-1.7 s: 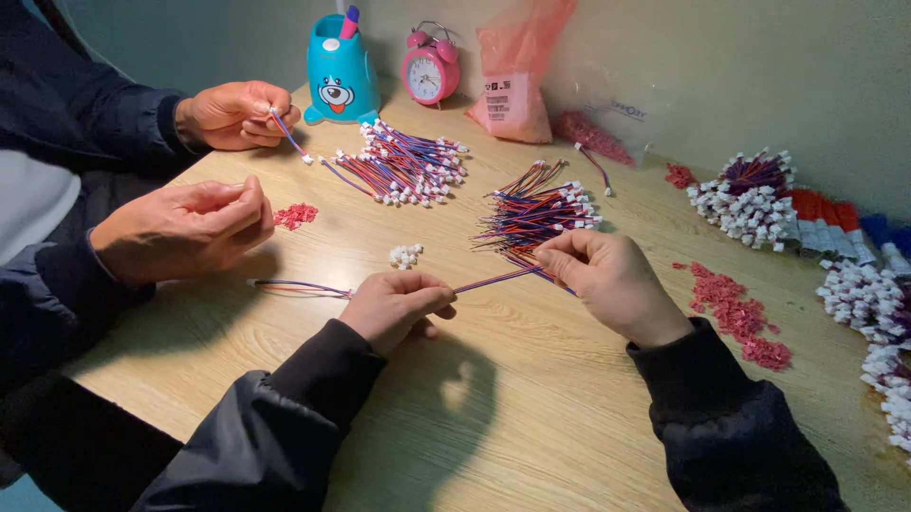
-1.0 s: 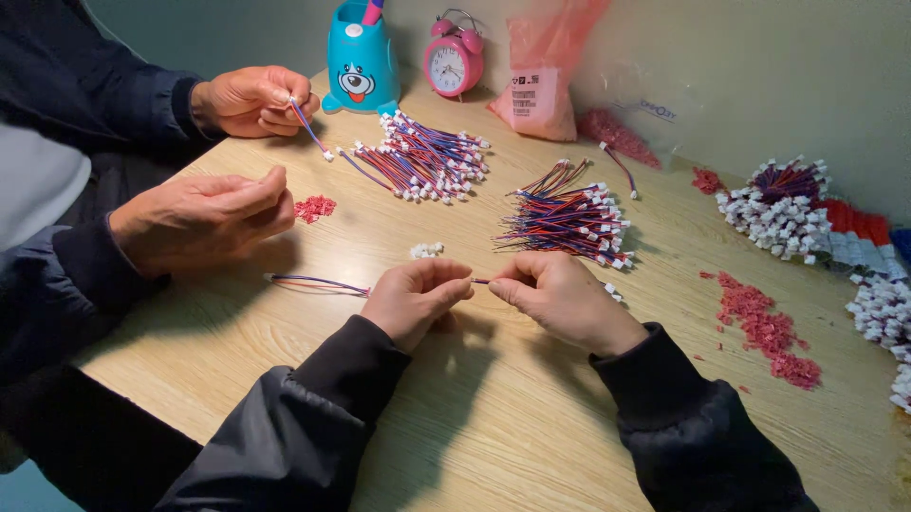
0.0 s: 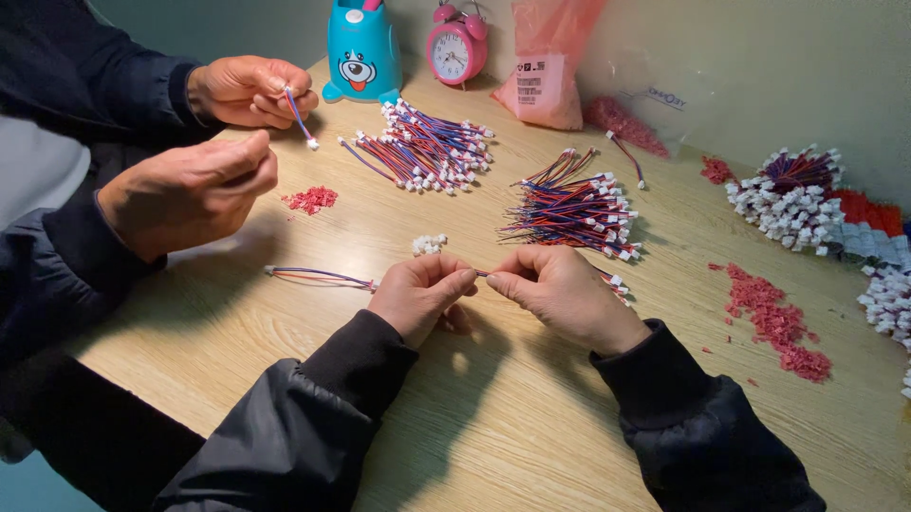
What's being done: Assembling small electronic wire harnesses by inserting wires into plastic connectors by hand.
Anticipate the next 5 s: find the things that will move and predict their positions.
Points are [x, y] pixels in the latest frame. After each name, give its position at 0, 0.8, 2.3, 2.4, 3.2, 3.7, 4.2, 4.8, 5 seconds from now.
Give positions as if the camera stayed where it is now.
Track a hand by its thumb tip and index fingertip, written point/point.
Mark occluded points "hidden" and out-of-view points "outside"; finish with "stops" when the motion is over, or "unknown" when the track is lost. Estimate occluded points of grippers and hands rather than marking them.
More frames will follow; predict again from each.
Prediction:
red and blue wire harness with white connector: [487, 274] [477, 292] [476, 289] [477, 289] [479, 292] [479, 292] [475, 297] [491, 286] [486, 284]
left hand: [476, 272]/[470, 273] [464, 291]/[465, 284] [456, 289]/[461, 273] [457, 291]/[462, 278] [457, 289]/[462, 279] [458, 290]/[463, 279] [463, 293]/[467, 282] [455, 282]/[462, 274] [456, 282]/[462, 275]
right hand: [492, 285]/[489, 284] [480, 292]/[478, 297] [483, 299]/[479, 298] [484, 298]/[479, 300] [486, 299]/[483, 300] [484, 296]/[484, 297] [476, 297]/[481, 302] [474, 293]/[471, 292] [478, 295]/[480, 295]

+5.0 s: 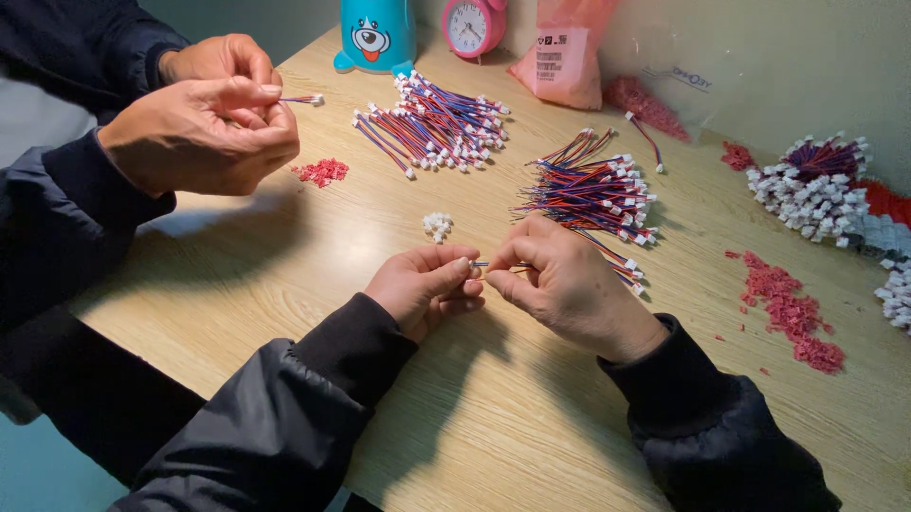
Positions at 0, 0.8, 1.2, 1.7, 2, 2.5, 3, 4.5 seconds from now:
red and blue wire harness with white connector: [501, 266] [505, 267] [501, 268] [432, 284] [417, 293] [407, 294] [394, 296] [394, 296]
red and blue wire harness with white connector: hidden hidden hidden [594, 258] [594, 258] [615, 272] [606, 307] [509, 281]
left hand: [468, 263]/[474, 256] [470, 264]/[475, 257] [473, 265]/[478, 256] [373, 266]/[381, 252] [371, 264]/[382, 247] [505, 300]/[519, 274] [595, 308]/[596, 315] [495, 276]/[494, 273]
right hand: [492, 276]/[495, 277] [495, 268]/[506, 270] [487, 267]/[497, 270] [616, 245]/[616, 240] [629, 301]/[643, 295] [663, 279]/[668, 274] [611, 325]/[604, 289] [523, 282]/[526, 290]

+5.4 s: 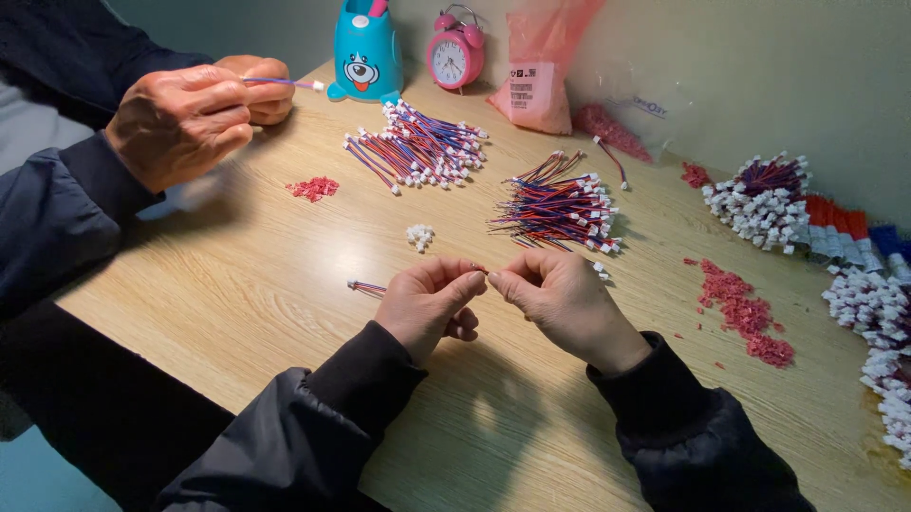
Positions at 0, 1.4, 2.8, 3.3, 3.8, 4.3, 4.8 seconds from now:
red and blue wire harness with white connector: [488, 274] [460, 293] [474, 267] stops
left hand: [483, 276]/[479, 273] [448, 285]/[456, 291] [447, 260]/[452, 247] [459, 269]/[462, 263] stops
right hand: [497, 281]/[500, 287] [463, 295]/[465, 298] [486, 273]/[483, 279] stops

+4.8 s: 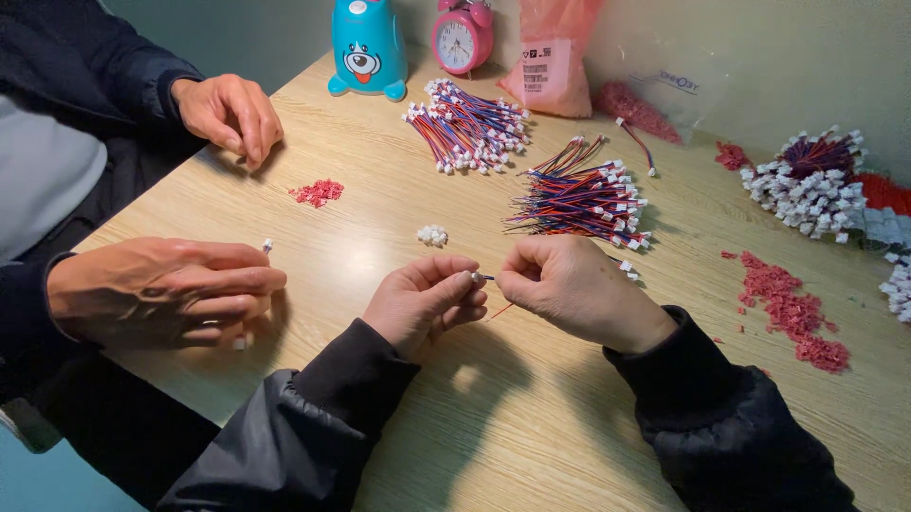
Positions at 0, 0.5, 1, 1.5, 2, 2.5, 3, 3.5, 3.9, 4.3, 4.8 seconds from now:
red and blue wire harness with white connector: [492, 279] [490, 280] [484, 280] [484, 276] [490, 271] [469, 283] [479, 270] [480, 272] [478, 270] [455, 297] [351, 288]
left hand: [470, 275]/[473, 267] [472, 277]/[475, 269] [475, 278]/[477, 270] [471, 272]/[473, 263] [466, 268]/[467, 262] [465, 268]/[465, 263] [467, 271]/[470, 263] [468, 273]/[470, 266] [465, 271]/[466, 260] [442, 297]/[450, 284] [298, 280]/[303, 274]
right hand: [499, 282]/[505, 291] [495, 280]/[502, 290] [487, 279]/[492, 287] [489, 277]/[486, 281] [477, 279]/[473, 272] [467, 287]/[463, 289] [479, 273]/[491, 272] [477, 274]/[488, 276] [476, 269]/[484, 247] [461, 297]/[470, 312] [629, 274]/[629, 264]

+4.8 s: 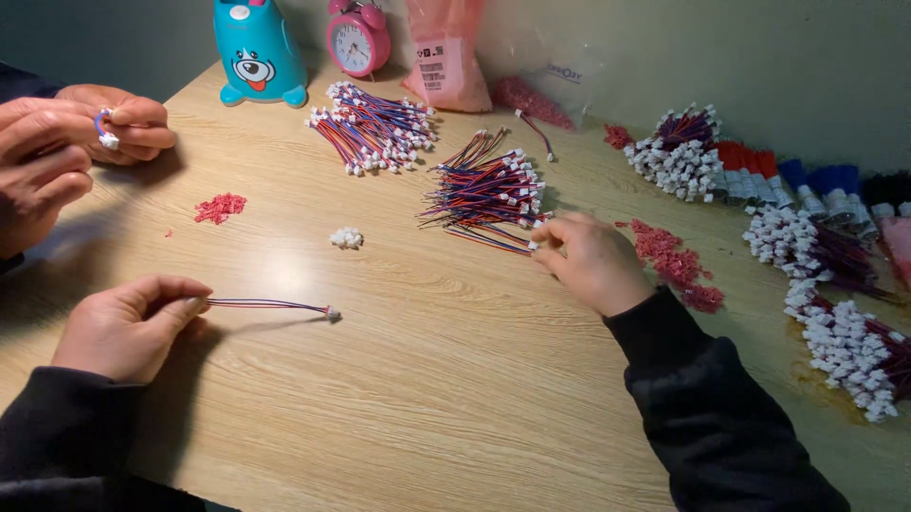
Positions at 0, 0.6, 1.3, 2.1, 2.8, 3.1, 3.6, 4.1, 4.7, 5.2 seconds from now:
red and blue wire harness with white connector: [268, 303] [248, 303] stops
red and blue wire harness with white connector: [491, 239] [492, 257] [476, 279] [397, 255] [394, 253] [391, 271] [399, 281] [397, 282] [395, 285] [400, 277]
left hand: [204, 302]/[210, 296] [416, 274]/[414, 247] [448, 290]/[455, 289] [387, 256]/[389, 252] [383, 254]/[384, 262] [384, 265]/[383, 265] [314, 248]/[315, 239] [351, 242]/[355, 246] [354, 271]/[348, 251] [372, 271]/[373, 259]
right hand: [537, 252]/[537, 243] [535, 271]/[538, 279] [503, 282]/[500, 280] [417, 253]/[422, 264] [409, 250]/[404, 250] [399, 273]/[402, 280] [408, 279]/[409, 284] [406, 282]/[409, 287] [402, 283]/[404, 287] [406, 275]/[410, 280]

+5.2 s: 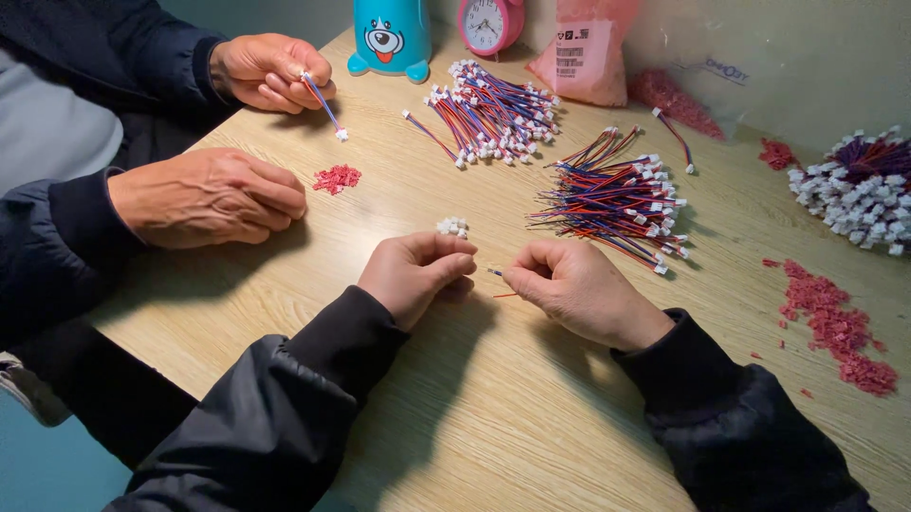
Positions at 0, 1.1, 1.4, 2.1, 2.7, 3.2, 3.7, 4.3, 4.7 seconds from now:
red and blue wire harness with white connector: [507, 279] [504, 280] [500, 279] [493, 276] [508, 263] [505, 263] [496, 262] [480, 264] [485, 312]
small white plastic connector: hidden [485, 274] [486, 274] [485, 269] [481, 261] [481, 262] [481, 262] [473, 262] [465, 280]
left hand: [472, 264]/[473, 250] [479, 274]/[486, 263] [484, 274]/[489, 263] [483, 272]/[490, 261] [475, 260]/[480, 252] [476, 261]/[482, 253] [479, 262]/[484, 252] [468, 264]/[471, 252] [425, 302]/[432, 290]
right hand: [510, 276]/[512, 282] [508, 276]/[510, 282] [503, 277]/[509, 283] [498, 273]/[497, 280] [497, 272]/[502, 272] [501, 269]/[508, 274] [498, 265]/[514, 276] [486, 273]/[488, 274] [665, 268]/[670, 257]

